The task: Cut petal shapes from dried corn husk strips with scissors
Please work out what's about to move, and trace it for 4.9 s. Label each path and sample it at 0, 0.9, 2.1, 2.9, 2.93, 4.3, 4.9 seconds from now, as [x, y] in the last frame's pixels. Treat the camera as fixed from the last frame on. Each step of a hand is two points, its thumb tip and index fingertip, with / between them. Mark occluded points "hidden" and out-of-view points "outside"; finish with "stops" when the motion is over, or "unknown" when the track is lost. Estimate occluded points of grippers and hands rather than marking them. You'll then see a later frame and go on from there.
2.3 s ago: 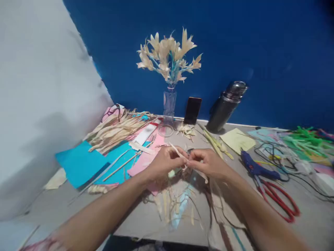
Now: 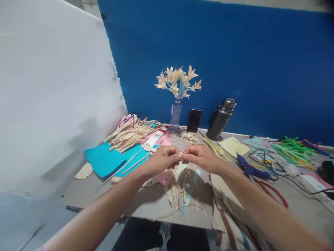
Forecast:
small pale corn husk strip: [182, 154] [185, 155] [186, 163] [179, 155] [178, 154] [172, 139] [175, 150]
black-handled scissors: [195, 152] [195, 152] [195, 152] [195, 152] [195, 152] [191, 156] [191, 161]
left hand: [184, 155]/[178, 163] [187, 156]/[182, 158] [184, 161]/[183, 164] [183, 160]/[182, 162] [183, 159]/[182, 162] [169, 142]/[166, 145] [175, 151]/[172, 153]
right hand: [183, 155]/[185, 163] [187, 154]/[190, 162] [191, 163]/[196, 168] [183, 159]/[181, 153] [184, 160]/[181, 154] [193, 169]/[191, 165] [191, 172]/[197, 170]

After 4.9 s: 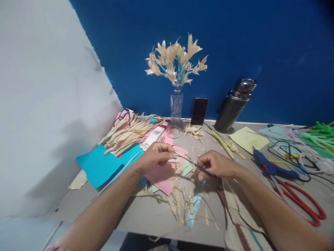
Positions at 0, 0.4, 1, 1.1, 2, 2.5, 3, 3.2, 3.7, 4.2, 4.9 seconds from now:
small pale corn husk strip: [175, 154] [175, 157] [177, 153] [183, 154] [190, 159] [190, 169] [190, 165] [191, 167] [188, 162] [186, 167] [184, 154]
black-handled scissors: [197, 166] [197, 168] [201, 150] [202, 148] [211, 142] [203, 150] [205, 148] [205, 148] [203, 150] [206, 149] [202, 152]
left hand: [175, 156]/[172, 158] [174, 159]/[171, 161] [177, 154]/[174, 154] [182, 157]/[178, 157] [185, 160]/[181, 163] [191, 169]/[187, 170] [189, 165]/[185, 167] [188, 167]/[184, 168] [191, 167]/[183, 167] [183, 173]/[180, 171] [187, 159]/[182, 162]
right hand: [197, 181]/[204, 176] [197, 183]/[207, 178] [199, 165]/[191, 158] [197, 165]/[191, 156] [202, 155]/[198, 152] [191, 171]/[192, 162] [191, 165]/[192, 159] [198, 165]/[195, 162] [190, 165]/[192, 159] [193, 166]/[195, 163] [187, 160]/[192, 158]

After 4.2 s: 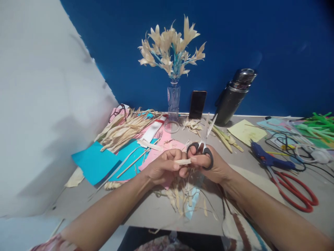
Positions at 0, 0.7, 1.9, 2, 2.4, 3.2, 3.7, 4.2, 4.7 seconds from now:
small pale corn husk strip: [183, 162] [182, 149] [169, 149] [173, 148] [174, 144] [175, 147] [177, 149] [178, 153] [161, 133]
black-handled scissors: [204, 143] [200, 146] [191, 155] [191, 153] [190, 156] [192, 145] [190, 134] [190, 135] [174, 145]
left hand: [180, 167]/[178, 166] [185, 153]/[180, 156] [166, 137]/[170, 148] [172, 142]/[170, 150] [176, 147]/[170, 150] [175, 145]/[171, 145] [176, 152]/[175, 153] [180, 158]/[177, 161] [165, 139]/[164, 135]
right hand: [190, 160]/[193, 157] [184, 155]/[190, 152] [186, 165]/[198, 168] [186, 163]/[197, 165] [186, 168]/[197, 167] [184, 160]/[186, 154] [178, 151]/[184, 145] [179, 155]/[184, 148] [171, 151]/[169, 157]

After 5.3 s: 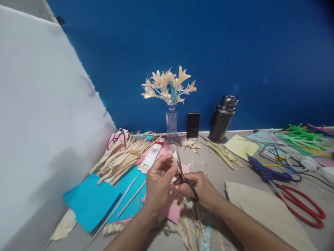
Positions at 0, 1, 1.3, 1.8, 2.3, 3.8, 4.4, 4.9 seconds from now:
small pale corn husk strip: [175, 160] [176, 161] [176, 160] [176, 161] [175, 160] [174, 159] [173, 160] [168, 168]
black-handled scissors: [183, 175] [183, 177] [183, 176] [184, 177] [184, 177] [184, 177] [184, 176] [189, 180]
left hand: [177, 166]/[173, 158] [179, 166]/[175, 160] [178, 166]/[175, 160] [179, 167]/[174, 159] [178, 166]/[173, 157] [176, 166]/[172, 156] [177, 165]/[172, 162] [169, 168]/[166, 158]
right hand: [178, 188]/[176, 193] [177, 188]/[182, 198] [177, 188]/[183, 197] [177, 187]/[186, 197] [183, 186]/[183, 199] [180, 188]/[186, 200] [179, 186]/[186, 199] [194, 194]/[190, 203]

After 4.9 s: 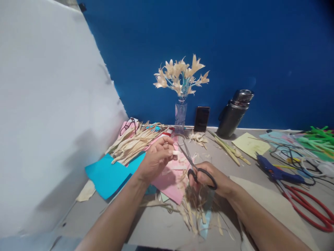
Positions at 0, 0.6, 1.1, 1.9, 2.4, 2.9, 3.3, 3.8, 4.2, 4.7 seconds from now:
small pale corn husk strip: [175, 153] [172, 157] [170, 156] [177, 144] [176, 144] [179, 149] [178, 149] [178, 150] [178, 149] [178, 152]
black-handled scissors: [194, 166] [189, 175] [188, 175] [193, 159] [189, 163] [186, 166] stops
left hand: [176, 153]/[173, 144] [172, 157]/[172, 143] [170, 155]/[171, 143] [178, 148]/[175, 146] [178, 149]/[174, 150] [182, 152]/[179, 155] [181, 152]/[178, 155] [183, 153]/[178, 155] [181, 153]/[176, 155] [181, 156]/[176, 156]
right hand: [198, 177]/[193, 187] [191, 188]/[196, 198] [187, 191]/[198, 196] [191, 165]/[186, 176] [183, 173]/[186, 181] [183, 176]/[186, 185] [184, 176]/[188, 186] [184, 177]/[188, 186] [184, 176]/[187, 186] [185, 173]/[190, 187]

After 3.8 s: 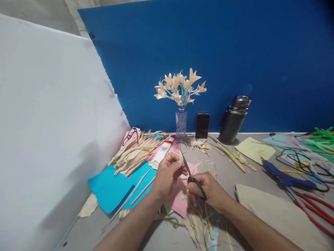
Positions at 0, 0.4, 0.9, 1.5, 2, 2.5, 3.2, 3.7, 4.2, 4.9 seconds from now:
small pale corn husk strip: [181, 158] [180, 158] [180, 161] [180, 157] [180, 158] [185, 163] [196, 174] [198, 176] [197, 167] [190, 159]
black-handled scissors: [190, 176] [190, 176] [191, 175] [190, 176] [190, 176] [198, 166] [206, 163] [212, 160] [215, 158] [207, 161]
left hand: [185, 161]/[180, 164] [183, 162]/[179, 164] [183, 164]/[179, 165] [184, 161]/[181, 164] [184, 161]/[181, 164] [189, 167]/[183, 167] [198, 176]/[193, 178] [196, 178]/[193, 180] [191, 169]/[187, 172] [190, 165]/[186, 168]
right hand: [188, 187]/[193, 197] [188, 186]/[192, 197] [188, 183]/[195, 198] [186, 185]/[191, 198] [185, 185]/[193, 199] [188, 176]/[190, 177] [195, 176]/[197, 170] [203, 171]/[202, 171] [201, 167]/[204, 164] [196, 170]/[197, 171]

